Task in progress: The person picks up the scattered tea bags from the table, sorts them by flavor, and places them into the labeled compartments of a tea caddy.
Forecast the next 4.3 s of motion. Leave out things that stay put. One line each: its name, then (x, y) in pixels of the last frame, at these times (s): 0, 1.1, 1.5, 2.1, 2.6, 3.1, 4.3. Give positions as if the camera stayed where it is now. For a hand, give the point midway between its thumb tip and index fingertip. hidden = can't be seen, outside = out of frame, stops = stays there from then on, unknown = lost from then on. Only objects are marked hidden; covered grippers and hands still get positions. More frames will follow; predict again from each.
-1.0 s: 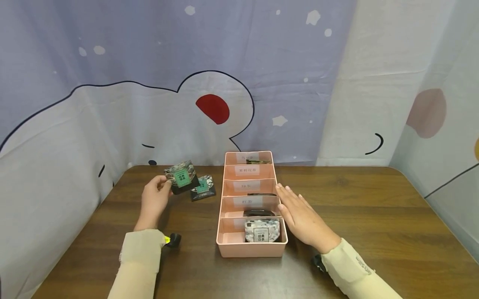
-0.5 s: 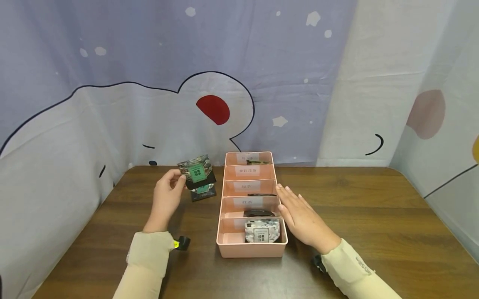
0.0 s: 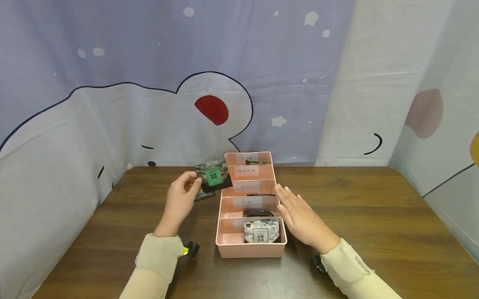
black tea bag packet with green label: (213, 176) (246, 178) (253, 185) hidden hidden hidden hidden
left hand: (199, 178) (231, 176) (235, 186) (229, 182) (200, 172) (189, 178) (193, 187)

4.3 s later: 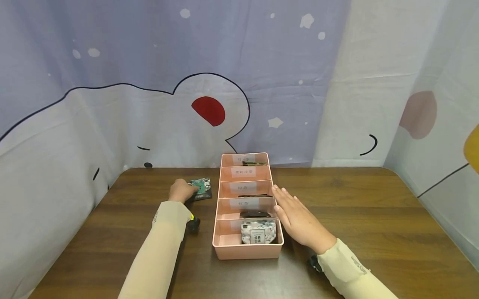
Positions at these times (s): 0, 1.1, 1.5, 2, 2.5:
floral tea bag packet with teal label: (199, 189) (198, 176) (201, 166) (214, 158) (232, 155)
left hand: (190, 188) (187, 175) (190, 165) (201, 155) (217, 154)

